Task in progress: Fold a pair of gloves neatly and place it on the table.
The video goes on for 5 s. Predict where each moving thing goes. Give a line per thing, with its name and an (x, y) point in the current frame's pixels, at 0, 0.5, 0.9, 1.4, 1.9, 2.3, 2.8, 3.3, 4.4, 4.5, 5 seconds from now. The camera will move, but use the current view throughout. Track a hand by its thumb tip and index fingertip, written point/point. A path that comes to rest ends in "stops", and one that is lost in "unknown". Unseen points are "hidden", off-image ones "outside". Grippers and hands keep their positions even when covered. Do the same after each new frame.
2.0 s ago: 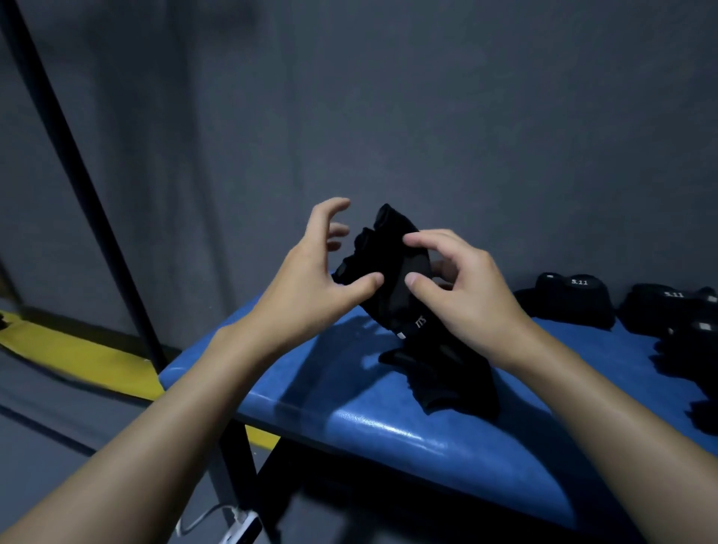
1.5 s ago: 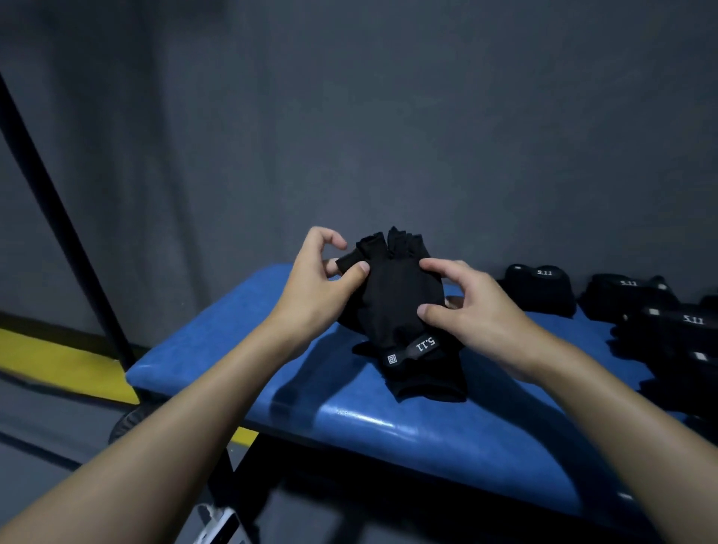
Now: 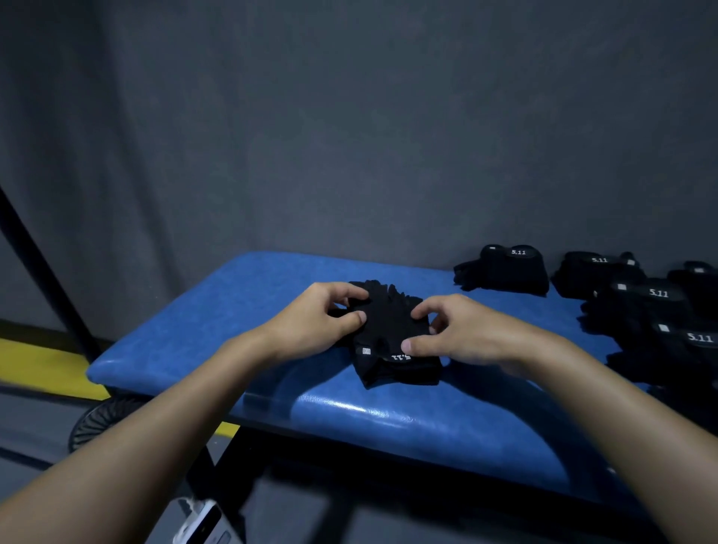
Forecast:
black fingerless glove: (387, 325) (391, 326) (393, 329) (385, 332) (395, 332) (398, 330) (409, 321) (411, 317) (514, 302) (517, 300) (551, 305)
black fingerless glove: (402, 374) (402, 374) (402, 374) (395, 377) (403, 375) (404, 369) (414, 350) (413, 342) (519, 319) (521, 315) (556, 321)
left hand: (363, 309)/(369, 291) (366, 318)/(369, 294) (343, 299)/(352, 289) (350, 317)/(350, 305) (375, 351)/(378, 334) (371, 374)/(382, 330) (373, 329)/(378, 330) (385, 301)/(376, 296) (502, 313)/(488, 292) (504, 309)/(492, 289) (582, 284)/(572, 275)
right hand: (396, 341)/(407, 313) (407, 331)/(415, 311) (412, 336)/(427, 317) (390, 353)/(392, 321) (407, 360)/(393, 331) (425, 373)/(404, 353) (434, 311)/(422, 312) (432, 314)/(441, 286) (530, 317)/(540, 293) (531, 318)/(543, 300) (608, 309)/(608, 281)

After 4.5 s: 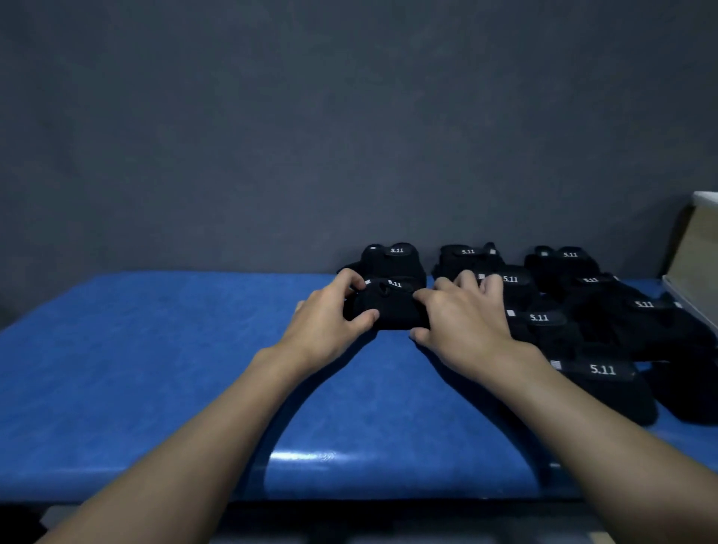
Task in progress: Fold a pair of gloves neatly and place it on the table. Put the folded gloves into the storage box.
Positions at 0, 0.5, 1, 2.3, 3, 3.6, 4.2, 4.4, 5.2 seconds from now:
black fingerless glove: (390, 301) (406, 300) stops
black fingerless glove: (393, 316) (408, 315) stops
folded pair of black gloves: (687, 390) (687, 390) (687, 390) outside outside outside outside outside outside
left hand: (378, 312)/(365, 292) (437, 281)/(427, 273) outside/(716, 331) outside outside outside outside outside outside
right hand: (403, 318)/(415, 297) (457, 304)/(459, 275) outside outside outside outside outside outside/(715, 265) outside/(696, 266)

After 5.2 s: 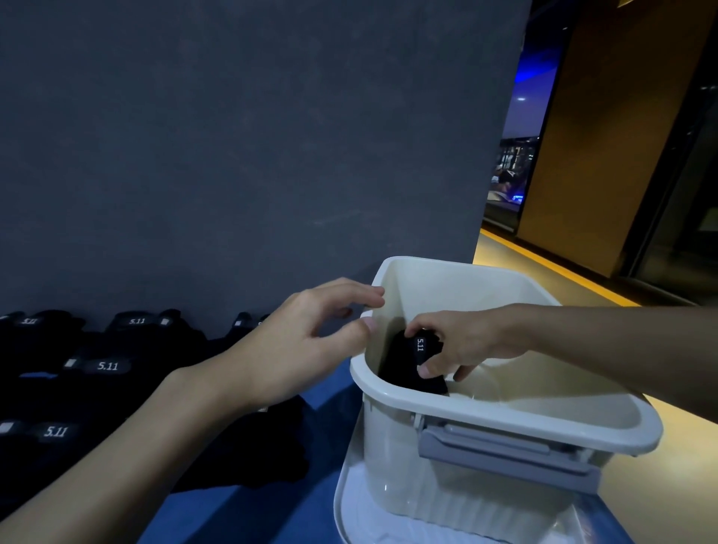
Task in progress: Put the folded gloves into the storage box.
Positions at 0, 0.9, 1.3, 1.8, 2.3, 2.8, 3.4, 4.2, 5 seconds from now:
folded pair of black gloves: (411, 361) (426, 357) stops
folded pair of black gloves: (249, 446) (249, 446) (249, 446) (238, 450) (212, 441) (205, 257) (504, 242) (490, 333) (480, 364)
left hand: (373, 320)/(391, 302) (216, 344)/(235, 349) (160, 428)/(161, 412) (198, 445)/(183, 419) (174, 414)/(150, 375) (195, 174)/(161, 116) (500, 242)/(483, 182) (492, 333)/(492, 311) (488, 365)/(489, 334)
right hand: (421, 376)/(405, 339) (253, 330)/(256, 307) (200, 412)/(230, 372) (228, 446)/(261, 421) (201, 450)/(218, 425) (211, 234)/(257, 198) (534, 236)/(546, 215) unknown

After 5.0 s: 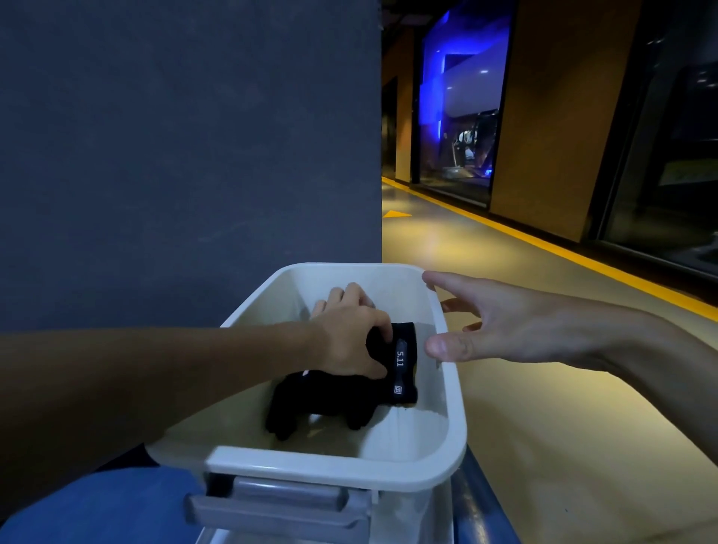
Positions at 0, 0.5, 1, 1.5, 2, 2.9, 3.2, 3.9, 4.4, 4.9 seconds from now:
folded pair of black gloves: (384, 368) (384, 375) (357, 372) stops
folded pair of black gloves: hidden hidden hidden hidden hidden hidden hidden (147, 295) (260, 329) (265, 394)
left hand: (388, 368)/(394, 335) (379, 377)/(392, 338) (340, 330)/(350, 308) (41, 380)/(59, 365) outside outside outside (202, 213)/(192, 175) (283, 262)/(275, 229) (213, 333)/(238, 321)
right hand: (437, 353)/(408, 271) (428, 354)/(413, 275) (392, 340)/(378, 274) (22, 368)/(76, 286) outside outside outside (219, 260)/(228, 251) (296, 312)/(296, 305) (297, 401)/(296, 403)

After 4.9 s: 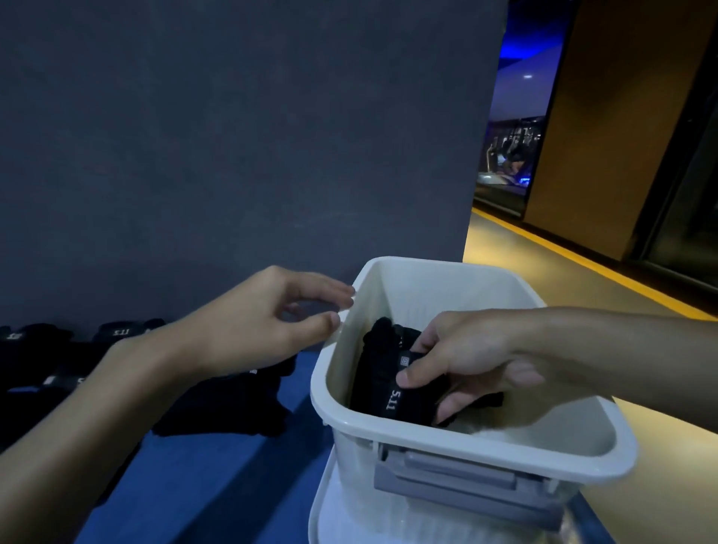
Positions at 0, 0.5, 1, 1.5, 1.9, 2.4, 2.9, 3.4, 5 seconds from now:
folded pair of black gloves: (395, 379) (382, 391) (383, 385) (400, 395) stops
folded pair of black gloves: (50, 459) (50, 459) (50, 459) (50, 459) (50, 459) (50, 459) (41, 489) (51, 502) (480, 352)
left hand: (338, 316)/(358, 307) (337, 320)/(359, 305) (335, 318)/(362, 304) (306, 307)/(325, 304) (146, 353)/(167, 350) outside outside outside (487, 314)/(511, 298)
right hand: (406, 389)/(400, 392) (386, 416)/(399, 409) (382, 410)/(360, 347) (368, 340)/(365, 300) (151, 336)/(165, 319) (25, 478)/(75, 442) (33, 491)/(91, 438) (60, 521)/(76, 464) (600, 383)/(534, 288)

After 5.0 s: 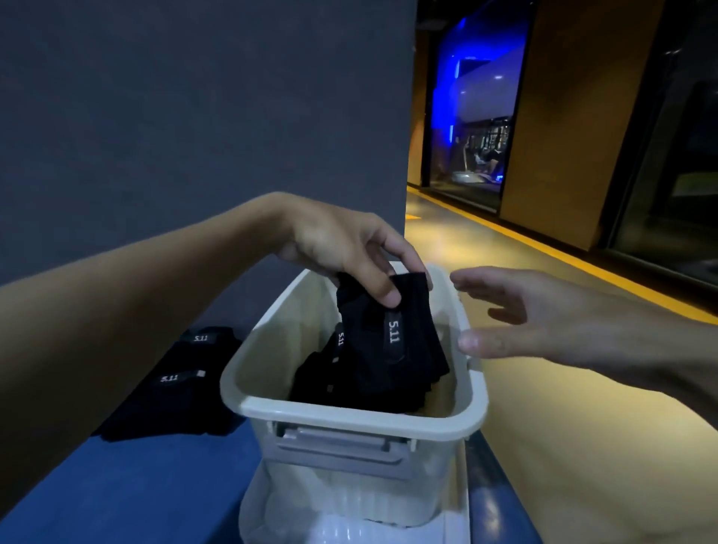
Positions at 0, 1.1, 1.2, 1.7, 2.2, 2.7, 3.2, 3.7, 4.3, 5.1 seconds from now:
folded pair of black gloves: (389, 340) (401, 406) (401, 407) (401, 406) (400, 392) hidden hidden hidden hidden hidden
folded pair of black gloves: (168, 402) (168, 402) (168, 402) (168, 402) (168, 402) (168, 402) (168, 402) (136, 432) (136, 451) outside
left hand: (390, 305)/(419, 290) (420, 394)/(435, 378) (417, 382)/(435, 363) (415, 388)/(432, 373) (390, 340)/(403, 322) (135, 325)/(146, 325) (48, 446)/(53, 454) (101, 430)/(91, 416) (118, 426)/(110, 433) outside
right hand: (452, 356)/(429, 280) (489, 391)/(420, 312) unknown

